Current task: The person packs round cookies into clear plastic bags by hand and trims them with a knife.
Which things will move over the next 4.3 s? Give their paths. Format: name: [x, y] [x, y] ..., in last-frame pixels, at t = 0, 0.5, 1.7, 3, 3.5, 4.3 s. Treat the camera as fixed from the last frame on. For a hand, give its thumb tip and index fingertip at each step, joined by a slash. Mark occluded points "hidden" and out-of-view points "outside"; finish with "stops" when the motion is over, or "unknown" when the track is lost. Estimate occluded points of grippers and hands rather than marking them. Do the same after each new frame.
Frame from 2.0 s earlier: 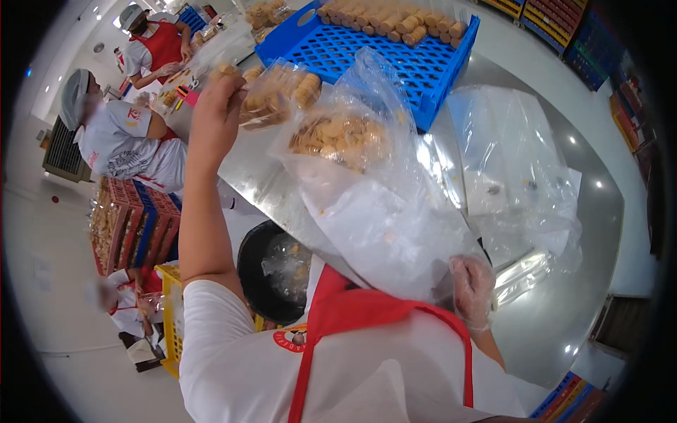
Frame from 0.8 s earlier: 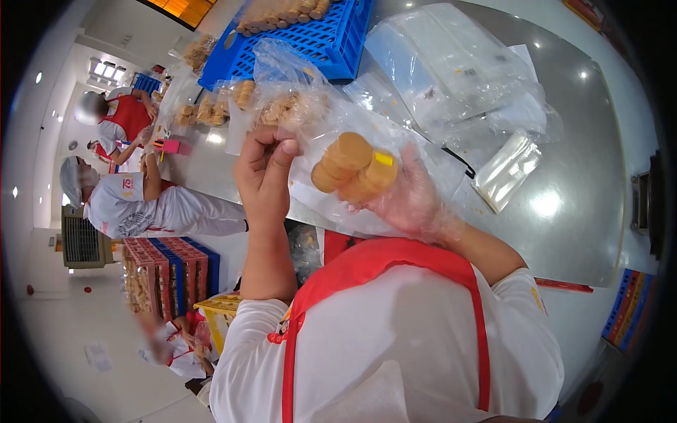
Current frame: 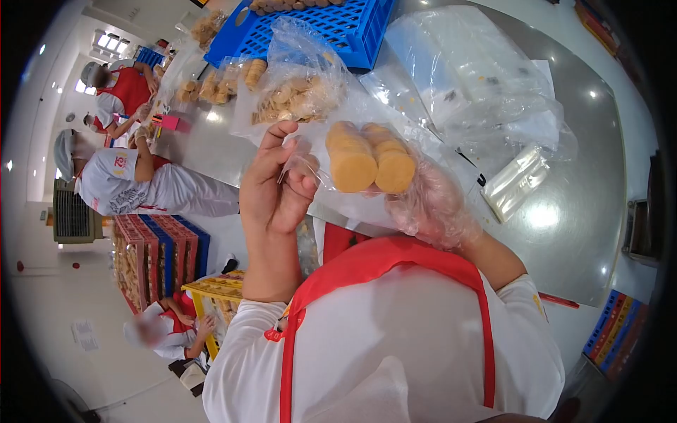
clear cookie pack with yellow stickers: [369, 159] [351, 164] [324, 185] [270, 219] [340, 204] [374, 214]
left hand: [282, 139]/[288, 122] [273, 143]/[282, 125] [301, 154]/[330, 142] [272, 172]/[284, 146] [299, 168]/[308, 141] [341, 205]/[333, 190]
right hand: [407, 137]/[367, 135] [408, 155]/[371, 144] [369, 218]/[359, 170] [371, 206]/[360, 200] [378, 180]/[357, 175] [398, 202]/[396, 184]

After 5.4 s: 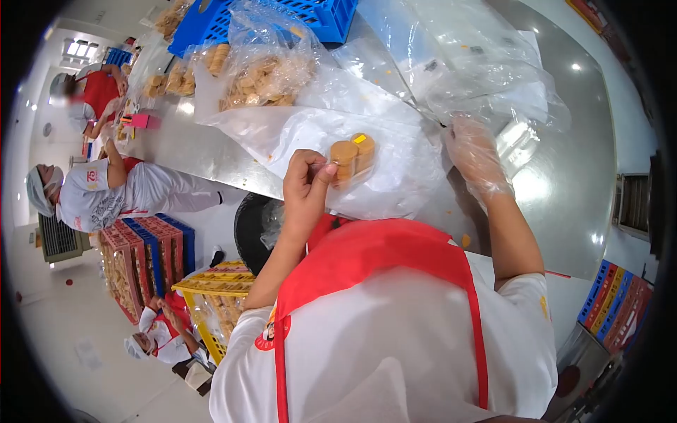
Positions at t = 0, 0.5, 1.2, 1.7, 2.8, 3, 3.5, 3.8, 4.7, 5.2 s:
clear cookie pack with yellow stickers: [351, 160] [347, 154] [344, 168] [365, 184] [361, 188] [349, 167] [362, 171] [364, 163] [358, 148] [348, 142]
black-handled knife: [439, 123] [435, 132] [414, 139] [406, 134] [429, 144] [402, 154] [391, 133] [385, 125] [397, 134] [387, 127]
left hand: [335, 166]/[323, 161] [324, 156]/[318, 156] [302, 172]/[303, 167] [329, 208]/[265, 130] [358, 247]/[315, 142] [356, 231]/[298, 133] [320, 145]/[322, 140] [324, 149]/[322, 150] [340, 171]/[325, 149] [321, 160]/[311, 150]
right hand: [452, 131]/[453, 129] [440, 139]/[443, 134] [406, 148]/[402, 150] [398, 148]/[376, 129] [406, 168]/[400, 116] [390, 174]/[381, 128] [375, 157]/[376, 138] [373, 142]/[376, 132] [386, 151]/[388, 139] [400, 150]/[395, 125]

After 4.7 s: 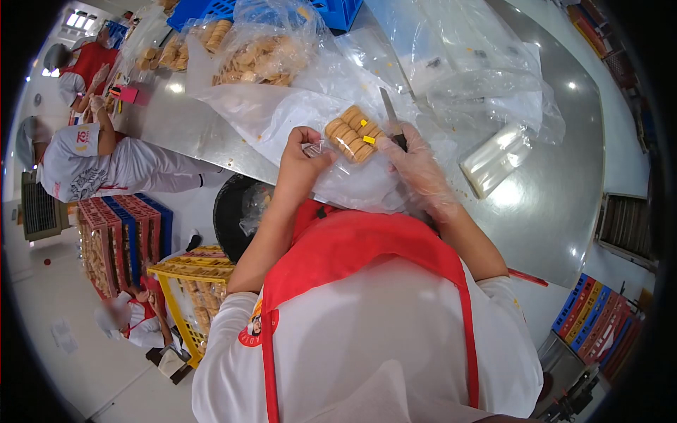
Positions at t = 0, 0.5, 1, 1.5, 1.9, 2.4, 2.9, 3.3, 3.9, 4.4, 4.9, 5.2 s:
clear cookie pack with yellow stickers: [353, 134] [343, 128] [330, 129] [336, 133] [336, 130] [339, 133] [338, 128] [338, 133] [339, 133] [351, 136] [356, 137] [360, 140]
black-handled knife: [395, 124] [387, 116] [353, 144] [348, 142] [347, 140] [346, 136] [344, 132] [346, 136] [345, 140] [351, 134] [351, 127] [355, 127]
left hand: [332, 156]/[318, 133] [314, 143]/[304, 133] [309, 131]/[307, 125] [314, 134]/[312, 120] [320, 137]/[319, 118] [318, 140]/[321, 120] [316, 135]/[311, 123] [319, 129]/[320, 118] [321, 136]/[329, 125] [337, 134]/[330, 135] [343, 138]/[339, 137] [345, 140]/[342, 139]
right hand: [383, 139]/[384, 128] [397, 140]/[395, 115] [405, 179]/[374, 142] [391, 177]/[373, 138] [382, 174]/[367, 141] [384, 163]/[367, 132] [373, 155]/[356, 129] [380, 162]/[363, 133] [367, 162]/[356, 133] [370, 150]/[367, 135] [375, 144]/[370, 131] [376, 142]/[373, 129]

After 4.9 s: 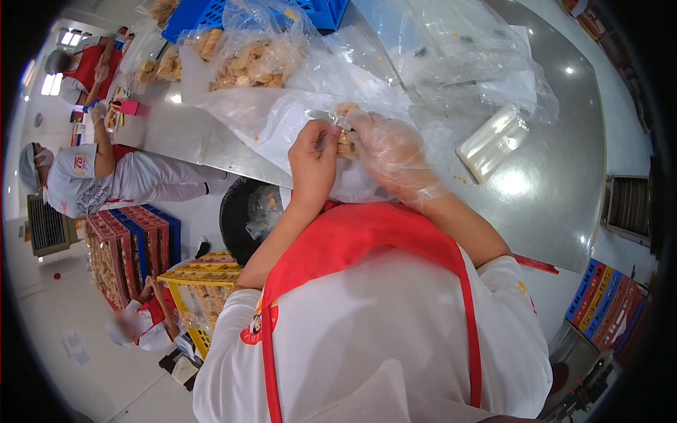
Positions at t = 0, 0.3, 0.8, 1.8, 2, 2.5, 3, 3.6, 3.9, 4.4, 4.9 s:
clear cookie pack with yellow stickers: [347, 131] [351, 134] [348, 133] [339, 143] [328, 141] [341, 152] [348, 152] [344, 146] [347, 141] [340, 149] [338, 154]
black-handled knife: [340, 121] [344, 121] [362, 121] [380, 126] [402, 125] [398, 121] stops
left hand: [334, 132]/[330, 132] [336, 134]/[333, 134] [332, 135]/[329, 132] [318, 134]/[315, 135] [303, 131]/[301, 133] [328, 137]/[326, 135] [339, 135]/[341, 132] [335, 113]/[333, 117] [340, 110]/[336, 106] [342, 123]/[340, 110] [347, 125]/[345, 115]
right hand: [364, 135]/[358, 123] [365, 133]/[361, 120] [374, 133]/[370, 118] [391, 131]/[390, 120] [413, 129]/[411, 120] [362, 130]/[367, 113] [355, 131]/[358, 129] [366, 136]/[354, 123] [368, 135]/[359, 127] [366, 149]/[356, 145] [368, 167]/[366, 164]

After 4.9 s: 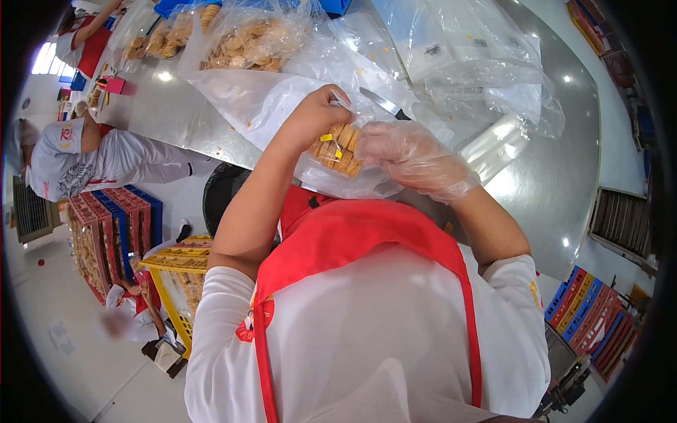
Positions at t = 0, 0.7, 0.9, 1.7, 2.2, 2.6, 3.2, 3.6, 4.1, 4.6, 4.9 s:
clear cookie pack with yellow stickers: [340, 148] [342, 147] [340, 146] [343, 140] [333, 136] [332, 137] [335, 136] [336, 136] [340, 137] [340, 144] [341, 139]
left hand: [350, 118]/[348, 106] [355, 116]/[353, 105] [359, 114]/[352, 97] [349, 162]/[336, 110] [339, 176]/[315, 108] [333, 174]/[309, 109] [340, 168]/[324, 106] [342, 167]/[326, 104] [339, 138]/[334, 109] [330, 139]/[332, 117] [331, 142]/[332, 118]
right hand: [373, 166]/[371, 162] [368, 166]/[358, 162] [363, 158]/[356, 153] [371, 156]/[370, 150] [362, 136]/[350, 124] [361, 133]/[355, 122] [364, 130]/[361, 121] [363, 127]/[361, 119] [356, 130]/[350, 103] [346, 133]/[344, 117] [360, 123]/[356, 114]

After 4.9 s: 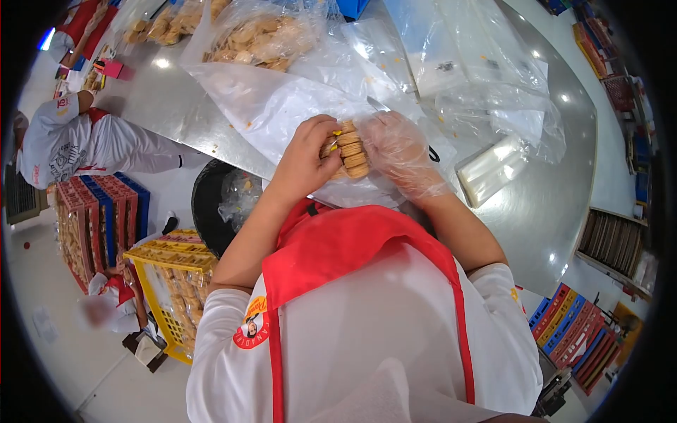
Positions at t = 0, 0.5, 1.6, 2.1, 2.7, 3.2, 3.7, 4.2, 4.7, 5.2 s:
clear cookie pack with yellow stickers: [346, 149] [340, 154] [331, 161] [345, 157] [357, 173] [360, 170] [366, 172] [354, 162] [347, 159] [338, 154]
left hand: [335, 151]/[339, 127] [333, 160]/[326, 127] [342, 167]/[326, 122] [338, 156]/[330, 126] [361, 147]/[365, 136] [366, 141]/[369, 135] [368, 138]/[370, 135] [360, 116]/[356, 115] [349, 105]/[344, 105] [336, 184]/[308, 115]
right hand: [367, 135]/[364, 125] [350, 150]/[339, 132] [333, 146]/[327, 139] [361, 146]/[357, 132] [373, 150]/[373, 133] [379, 144]/[379, 142] [376, 142]/[384, 152] [378, 150]/[379, 153] [379, 151]/[380, 156] [371, 158]/[364, 143]

